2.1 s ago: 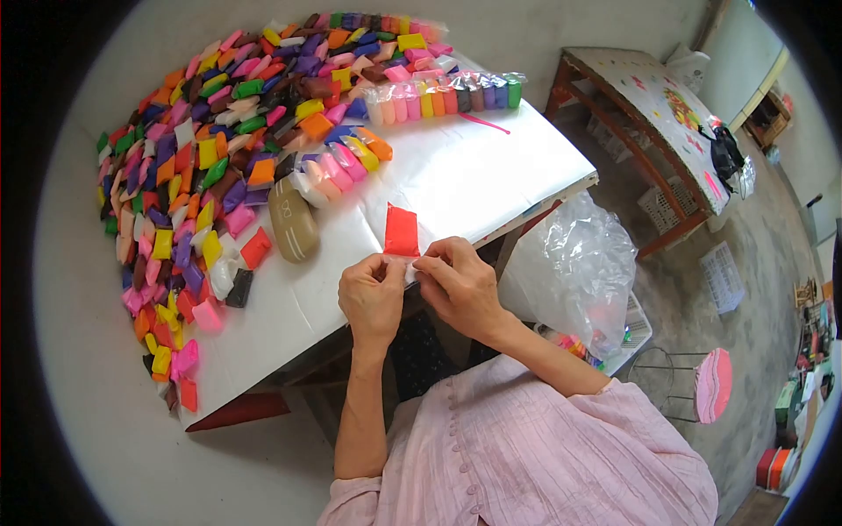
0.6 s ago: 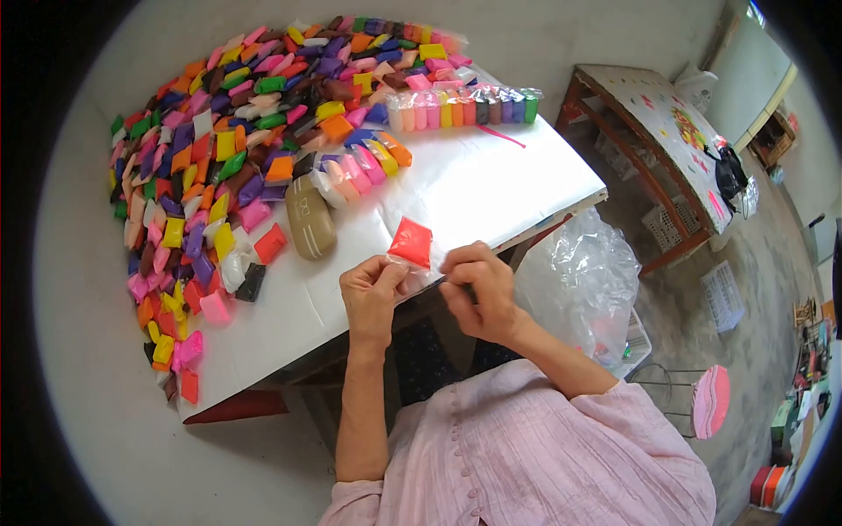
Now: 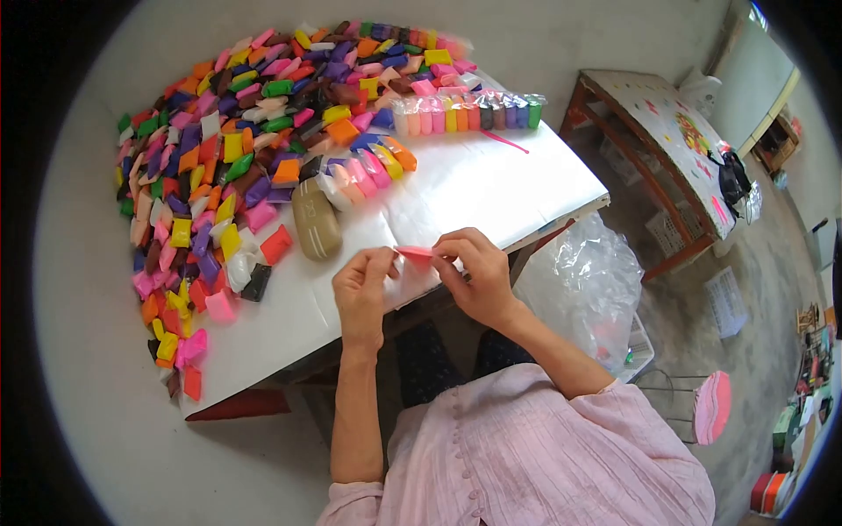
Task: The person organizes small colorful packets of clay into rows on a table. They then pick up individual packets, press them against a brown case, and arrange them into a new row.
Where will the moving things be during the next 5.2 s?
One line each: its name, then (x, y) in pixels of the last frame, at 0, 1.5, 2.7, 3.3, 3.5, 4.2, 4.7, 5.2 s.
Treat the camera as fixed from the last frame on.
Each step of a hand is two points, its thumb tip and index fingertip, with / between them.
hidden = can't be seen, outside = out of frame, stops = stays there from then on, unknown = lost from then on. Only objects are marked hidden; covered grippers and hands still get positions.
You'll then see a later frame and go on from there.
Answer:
red clay packet: (416, 255) (419, 245) (414, 231) (425, 131) (412, 137) (411, 145) stops
left hand: (386, 254)/(396, 258) (415, 273)/(407, 269) (410, 272)/(409, 265) (376, 261)/(378, 257) (377, 263)/(378, 257) stops
right hand: (437, 258)/(440, 249) (441, 268)/(450, 258) (400, 247)/(434, 221) (431, 151)/(420, 114) (417, 152)/(403, 122) (420, 163)/(407, 140) (420, 163)/(410, 145) (440, 190)/(441, 167)

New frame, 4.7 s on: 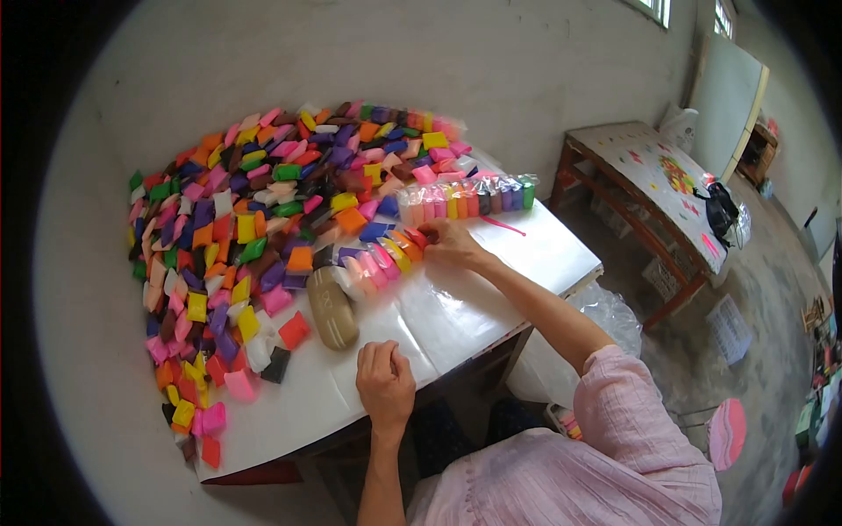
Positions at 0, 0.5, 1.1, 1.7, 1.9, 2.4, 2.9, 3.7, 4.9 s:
black clay packet: (276, 366) (276, 366) (288, 372) (302, 380) (381, 370) (389, 380) (393, 377) (395, 370) (395, 357)
left hand: (394, 353)/(396, 347) (394, 357)/(395, 351) (295, 364)/(285, 356) (311, 390)/(298, 370) (379, 386)/(378, 367) (392, 403)/(378, 374) (402, 399)/(384, 373) (394, 395)/(386, 388) (398, 381)/(395, 382)
right hand: (426, 253)/(415, 235) (447, 279)/(446, 258) (442, 281)/(440, 275) (441, 284)/(436, 275) (406, 350)/(393, 333) (413, 393)/(408, 372) (414, 393)/(416, 381) (417, 388)/(417, 380) (421, 366)/(423, 361)

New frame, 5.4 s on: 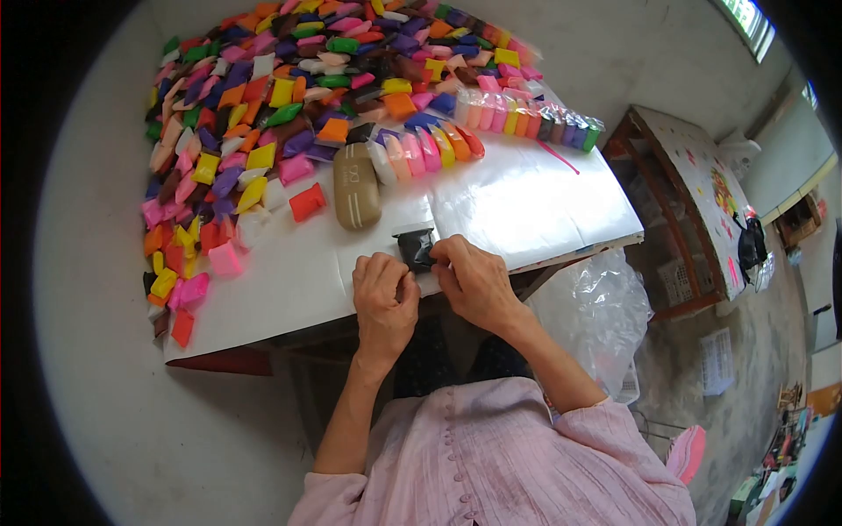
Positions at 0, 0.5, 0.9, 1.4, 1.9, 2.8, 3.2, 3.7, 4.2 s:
black clay packet: (416, 250) (430, 253) (453, 244) (452, 250) (451, 251) (460, 265) (456, 273) (455, 268) (466, 233)
left hand: (409, 277)/(407, 279) (414, 279)/(415, 274) (426, 267)/(427, 271) (439, 261)/(444, 279) (440, 259)/(446, 278) (469, 266)/(462, 254) (469, 274)/(463, 263) (466, 272)/(462, 260) (478, 240)/(478, 210)
right hand: (439, 268)/(441, 254) (442, 260)/(458, 229) (446, 248)/(448, 234) (445, 258)/(449, 228) (452, 267)/(453, 225) (472, 242)/(470, 249) (467, 237)/(465, 251) (494, 241)/(485, 243) (557, 205)/(562, 201)

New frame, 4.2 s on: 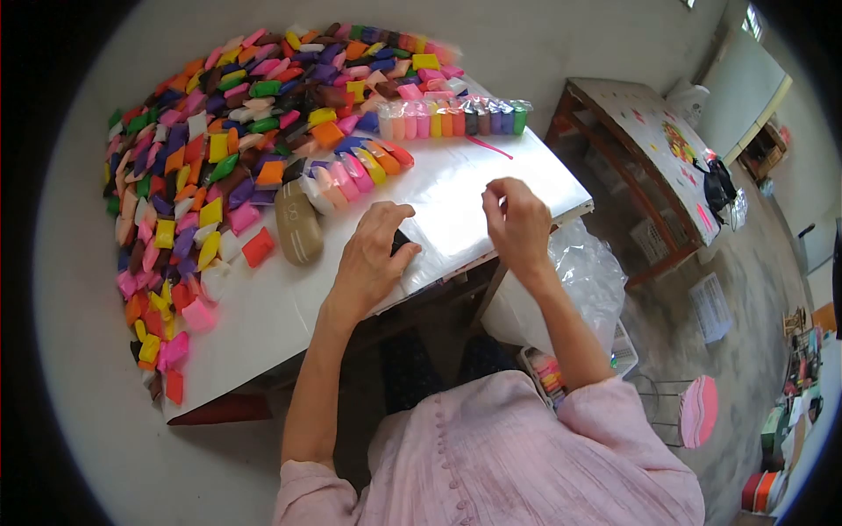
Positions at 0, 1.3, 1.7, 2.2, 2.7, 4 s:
black clay packet: (400, 245) (401, 265) (408, 271) (404, 272) (401, 270) (410, 259)
pink plastic clay knife: (489, 146) (475, 175) (437, 245) (463, 247) (437, 257) (463, 285)
left hand: (413, 249)/(407, 220) (407, 270)/(408, 253) (415, 272)/(414, 263) (416, 272)/(414, 267) (417, 272)/(413, 266) (421, 275)/(418, 275)
right hand: (486, 196)/(491, 191) (494, 202)/(497, 195) (459, 273)/(447, 269) (452, 267)/(446, 271) (427, 267)/(437, 276) (469, 296)/(474, 298)

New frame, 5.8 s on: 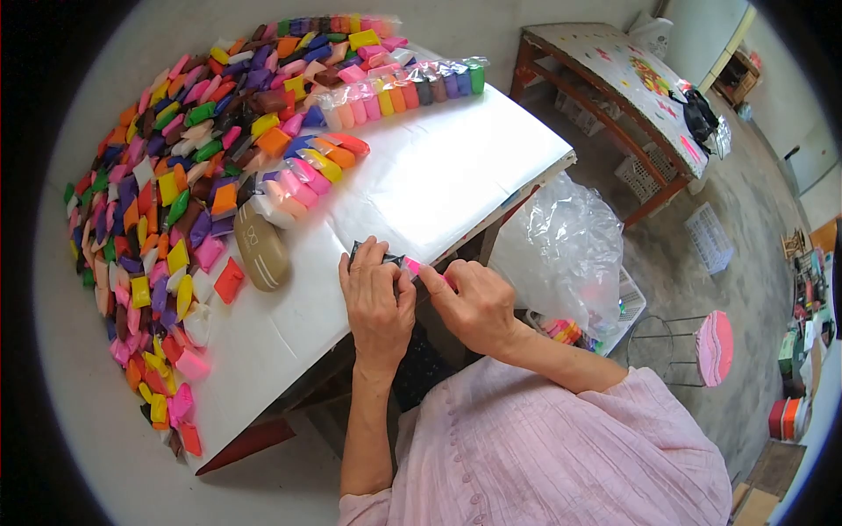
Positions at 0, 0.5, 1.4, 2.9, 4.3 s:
black clay packet: (382, 259) (383, 261) (382, 259) (380, 260) (375, 229)
pink plastic clay knife: (418, 270) (421, 271) (417, 270) (432, 178) (447, 186)
left hand: (400, 273)/(395, 275) (401, 273)/(395, 275) (399, 272)/(395, 274) (384, 266)/(384, 264) (379, 264)/(363, 251)
right hand: (440, 287)/(423, 264) (439, 288)/(429, 269) (439, 289)/(420, 265) (445, 183)/(443, 171) (411, 242)/(414, 229)

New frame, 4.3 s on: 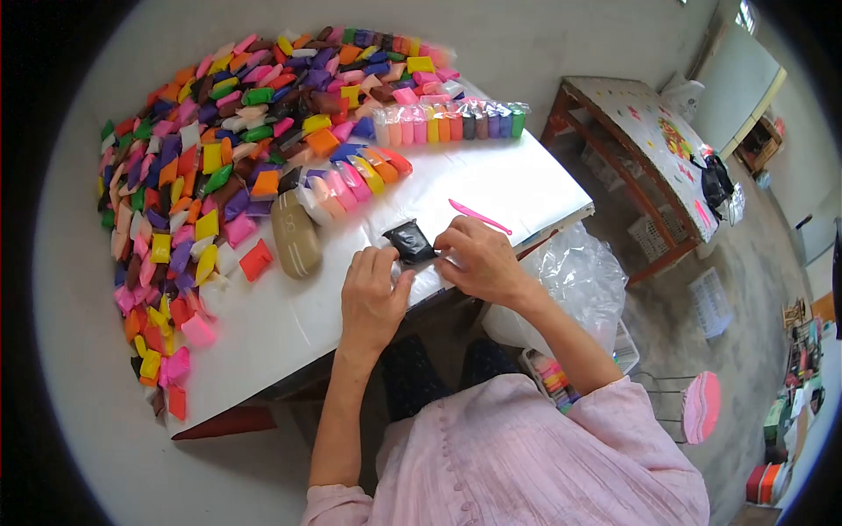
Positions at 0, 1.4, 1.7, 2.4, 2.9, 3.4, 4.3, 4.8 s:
black clay packet: (410, 242) (402, 259) (401, 256) (412, 259) (402, 250) (399, 242) stops
left hand: (408, 274)/(396, 259) (385, 276)/(378, 277) (385, 276)/(378, 273) (387, 278)/(383, 274) (389, 278)/(384, 273) (393, 270)/(388, 269) (389, 265)/(383, 264) (391, 262)/(386, 261)
right hand: (440, 260)/(445, 249) (416, 283)/(396, 246) (409, 286)/(391, 249) (424, 291)/(431, 268) (426, 271)/(433, 267) (424, 265)/(433, 258) (420, 258)/(427, 253) (425, 253)/(432, 249)

